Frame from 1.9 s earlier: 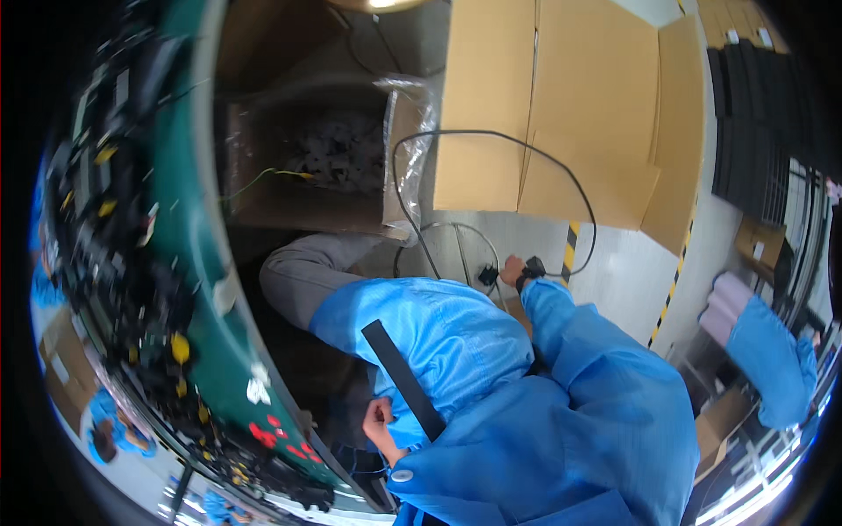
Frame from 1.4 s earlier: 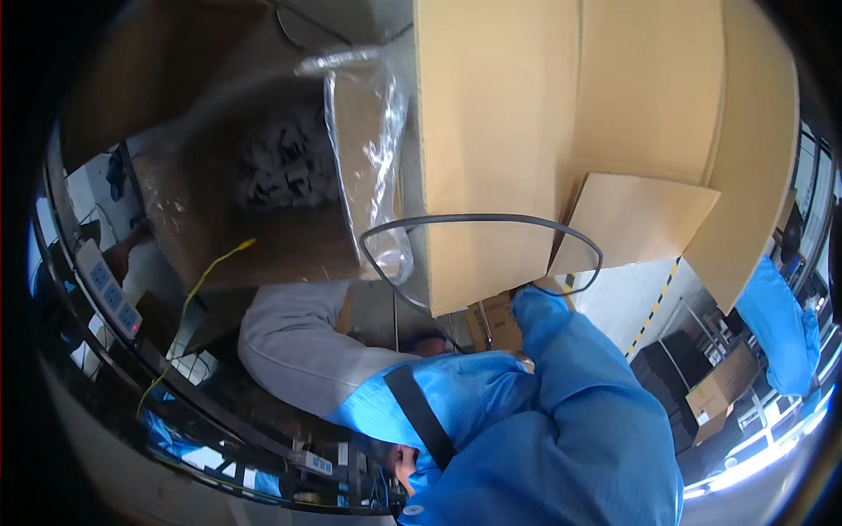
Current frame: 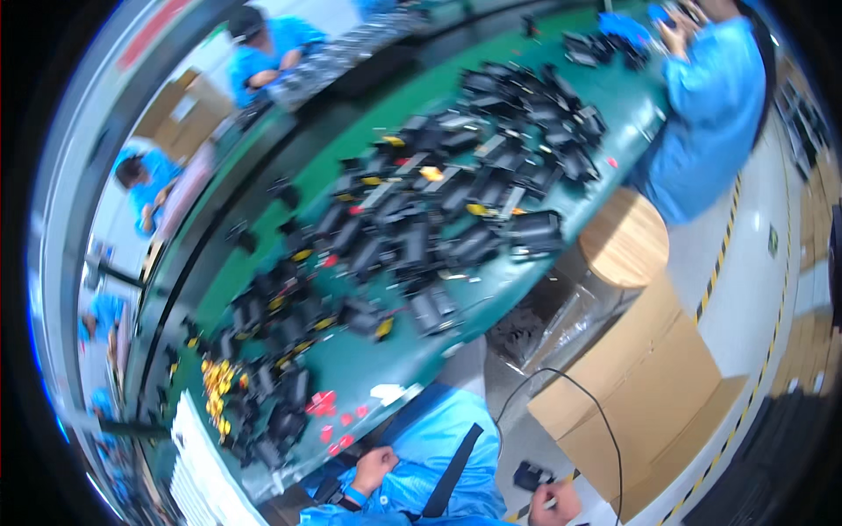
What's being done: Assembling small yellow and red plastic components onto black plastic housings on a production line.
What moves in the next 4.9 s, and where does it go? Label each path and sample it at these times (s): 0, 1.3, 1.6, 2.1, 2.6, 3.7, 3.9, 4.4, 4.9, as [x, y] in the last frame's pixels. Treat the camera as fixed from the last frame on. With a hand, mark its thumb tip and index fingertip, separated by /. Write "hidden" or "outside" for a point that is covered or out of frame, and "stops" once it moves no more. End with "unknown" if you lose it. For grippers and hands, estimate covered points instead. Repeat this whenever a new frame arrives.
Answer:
white molded plastic tray: [204, 473] [220, 491] [226, 492] [231, 486] [224, 481] stops
small metal mechanism with white ribbon: [179, 446] [179, 446] [179, 444] [184, 477] outside [264, 516] [274, 512] stops
left hand: [397, 459]/[393, 460] [261, 510]/[242, 503] [262, 509]/[251, 504] [263, 506]/[252, 501] [221, 524]/[224, 512] [268, 513]/[265, 493] [278, 511]/[274, 490] [303, 500]/[298, 482] [286, 508]/[275, 497]
right hand: [541, 486]/[542, 491] [176, 435]/[175, 434] [191, 443]/[188, 443] [182, 431]/[182, 432] [202, 517]/[192, 516] [281, 514]/[267, 513] [292, 514]/[280, 510] [313, 523]/[269, 509] [264, 507]/[229, 500]

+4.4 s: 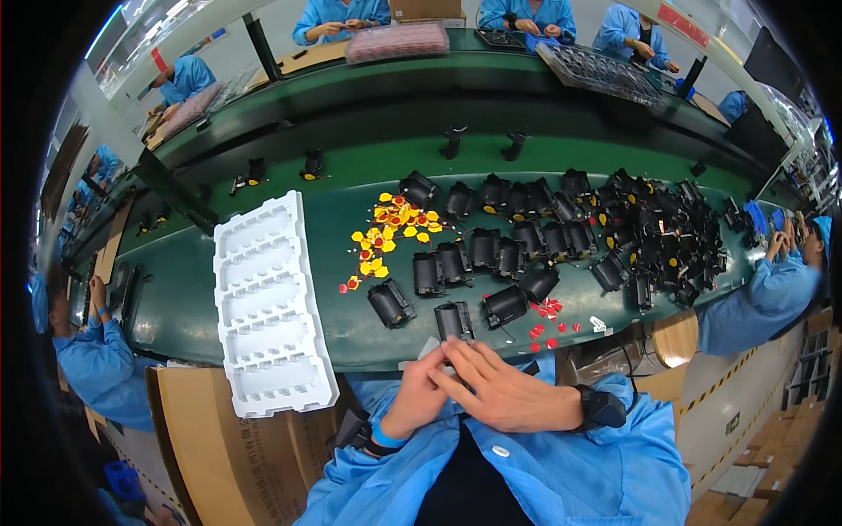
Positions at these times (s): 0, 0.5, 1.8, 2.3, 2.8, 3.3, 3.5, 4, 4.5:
small metal mechanism with white ribbon: [422, 373] [398, 374] [490, 422] hidden hidden hidden hidden hidden hidden
black plastic housing: [514, 145] [514, 145] [514, 145] [514, 145] [514, 145] [597, 233] [600, 295] [585, 286] [563, 273]
black plastic housing: [453, 142] [453, 142] [453, 142] [453, 142] [453, 142] [453, 142] [453, 142] [453, 142] [457, 163]
left hand: [459, 371]/[463, 351] [407, 374]/[403, 357] [480, 420]/[484, 411] [502, 417]/[503, 412] [456, 396]/[456, 394] [434, 390]/[431, 393] [439, 389]/[437, 389] [436, 387]/[435, 385] [430, 383]/[427, 385]
right hand: [475, 397]/[443, 367] [464, 360]/[413, 338] [495, 445]/[493, 426] [591, 364]/[596, 371] [485, 141]/[478, 118] [583, 270]/[606, 269] [588, 326]/[598, 324] [417, 170]/[413, 157] [477, 199]/[480, 174]

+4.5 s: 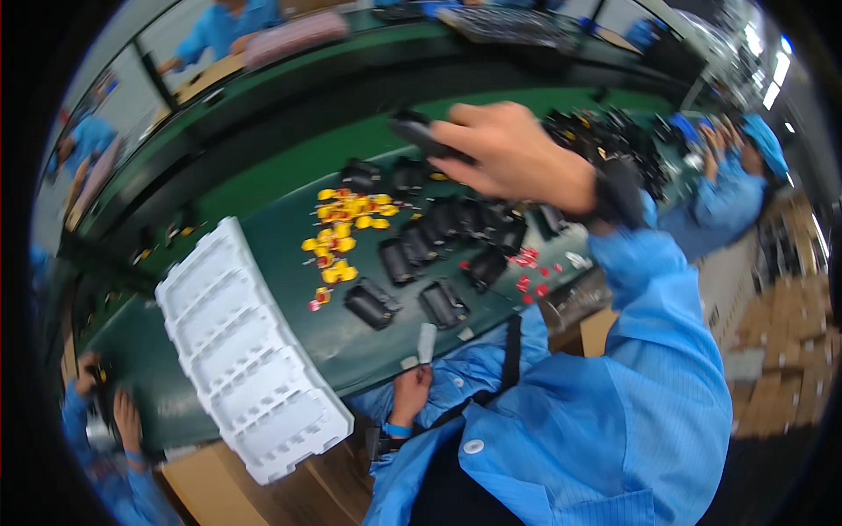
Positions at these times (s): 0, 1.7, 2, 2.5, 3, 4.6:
white molded plastic tray: [247, 352] [175, 351] [132, 413] outside outside hidden
cardboard box of parts trays: [616, 343] [616, 343] [616, 343] [616, 343] [616, 343] [602, 358]
left hand: [429, 369]/[426, 373] [229, 434]/[212, 429] outside/[187, 520] unknown
right hand: [445, 165]/[444, 139] [494, 356]/[487, 359] [602, 304]/[595, 308] [650, 283]/[643, 284] [610, 347]/[606, 346] [608, 407]/[610, 410]

